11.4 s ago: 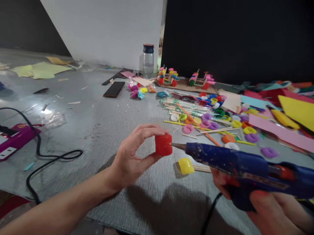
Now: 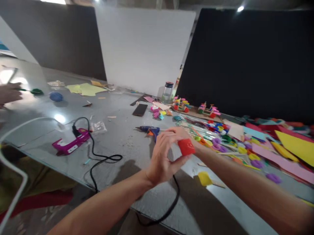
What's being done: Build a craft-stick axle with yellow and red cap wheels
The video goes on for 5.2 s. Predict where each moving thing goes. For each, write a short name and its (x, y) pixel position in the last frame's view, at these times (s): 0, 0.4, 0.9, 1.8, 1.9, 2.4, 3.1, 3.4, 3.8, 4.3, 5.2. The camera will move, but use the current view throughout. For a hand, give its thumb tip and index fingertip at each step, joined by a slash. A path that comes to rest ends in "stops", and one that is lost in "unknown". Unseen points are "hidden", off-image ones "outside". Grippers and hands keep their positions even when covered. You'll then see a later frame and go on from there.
red bottle-cap wheel: (186, 147) (194, 151) (194, 155) (194, 156) (194, 156) (194, 156) (198, 165) (198, 169) (195, 167) (190, 162) (191, 168)
yellow cap wheel with wooden sticks: (209, 181) (209, 181) (207, 177) (203, 172) (201, 172) (201, 170) (216, 172) (209, 172) (203, 172) (215, 170) (215, 173)
left hand: (190, 154)/(184, 142) (193, 157)/(194, 146) (193, 161)/(195, 150) (193, 163)/(195, 151) (193, 162)/(195, 150) (193, 162)/(193, 150) (198, 172)/(201, 161) (200, 178)/(203, 166) (201, 176)/(199, 165) (193, 170)/(192, 159) (191, 174)/(193, 165)
right hand: (166, 133)/(165, 138) (213, 182)/(205, 165) (215, 178)/(216, 181) (207, 176)/(204, 167) (202, 178)/(199, 165) (204, 175)/(203, 169) (217, 171)/(218, 171) (211, 175)/(208, 168) (207, 178)/(205, 167) (222, 177)/(220, 168) (222, 178)/(220, 171)

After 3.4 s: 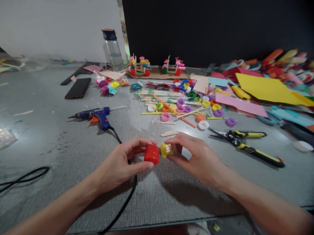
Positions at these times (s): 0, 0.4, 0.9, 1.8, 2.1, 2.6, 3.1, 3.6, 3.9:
red bottle-cap wheel: (152, 154) (149, 151) (144, 147) (148, 152) stops
yellow cap wheel with wooden sticks: (167, 150) (163, 149) (173, 145) (176, 146) (176, 148) (175, 152) (179, 155) stops
left hand: (154, 164)/(157, 148) (154, 162)/(154, 147) (148, 155)/(147, 142) (148, 159)/(151, 147) (151, 158)/(152, 147) (152, 156)/(151, 146) stops
right hand: (169, 153)/(164, 147) (168, 155)/(164, 144) (180, 151)/(176, 142) (182, 149)/(180, 142) (181, 152)/(176, 145) (181, 156)/(174, 147) (182, 158)/(179, 154) (178, 162)/(181, 158) (175, 162)/(175, 154)

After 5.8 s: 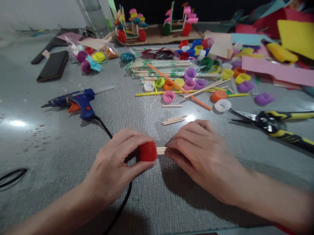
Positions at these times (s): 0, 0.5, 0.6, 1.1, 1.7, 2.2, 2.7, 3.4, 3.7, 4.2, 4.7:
red bottle-cap wheel: (148, 151) (148, 152) (148, 152) (149, 153) (149, 152) (148, 160) hidden hidden hidden (138, 153) (140, 151)
yellow cap wheel with wooden sticks: (162, 151) (163, 150) (163, 150) (163, 150) (185, 148) (185, 147) (183, 148) (181, 149) (181, 150) (179, 147) (181, 145)
left hand: (152, 156)/(154, 145) (153, 157)/(155, 144) (153, 156)/(155, 145) (156, 158)/(156, 144) (152, 155)/(155, 144) (163, 160)/(163, 141) (166, 150)/(167, 147) (163, 149)/(166, 149) (164, 149)/(166, 149) (139, 164)/(130, 136) (145, 155)/(141, 157)
right hand: (167, 149)/(170, 153) (170, 149)/(169, 153) (172, 149)/(170, 154) (170, 149)/(173, 156) (197, 156)/(200, 151) (195, 152)/(193, 146) (189, 158)/(188, 146) (189, 153)/(184, 146) (190, 153)/(184, 148) (188, 151)/(182, 148) (188, 151)/(186, 148)

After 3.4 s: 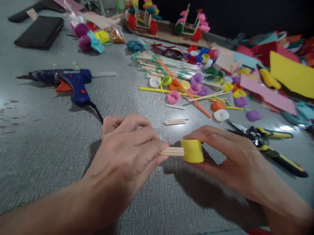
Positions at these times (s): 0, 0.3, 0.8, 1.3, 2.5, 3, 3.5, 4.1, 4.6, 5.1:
red bottle-cap wheel: hidden hidden (134, 151) (139, 149) (150, 151) (151, 152) (149, 152) (150, 152) (145, 158) hidden
yellow cap wheel with wooden sticks: (184, 151) (183, 152) (179, 149) (181, 147) (166, 150) (165, 151) (188, 151) (188, 150) (188, 151) (187, 154)
left hand: (166, 149)/(168, 149) (167, 149)/(168, 149) (140, 163)/(130, 131) (146, 154)/(139, 155) (154, 157)/(155, 149) (155, 157)/(154, 150) (155, 158)/(152, 150) (156, 161)/(149, 153) (159, 174)/(157, 132) (171, 158)/(168, 155)
right hand: (190, 156)/(187, 149) (190, 156)/(186, 151) (187, 154)/(183, 150) (188, 154)/(186, 151) (174, 148)/(171, 155) (172, 149)/(170, 157) (195, 157)/(198, 152) (196, 153)/(198, 156) (197, 156)/(199, 156) (195, 159)/(199, 161)

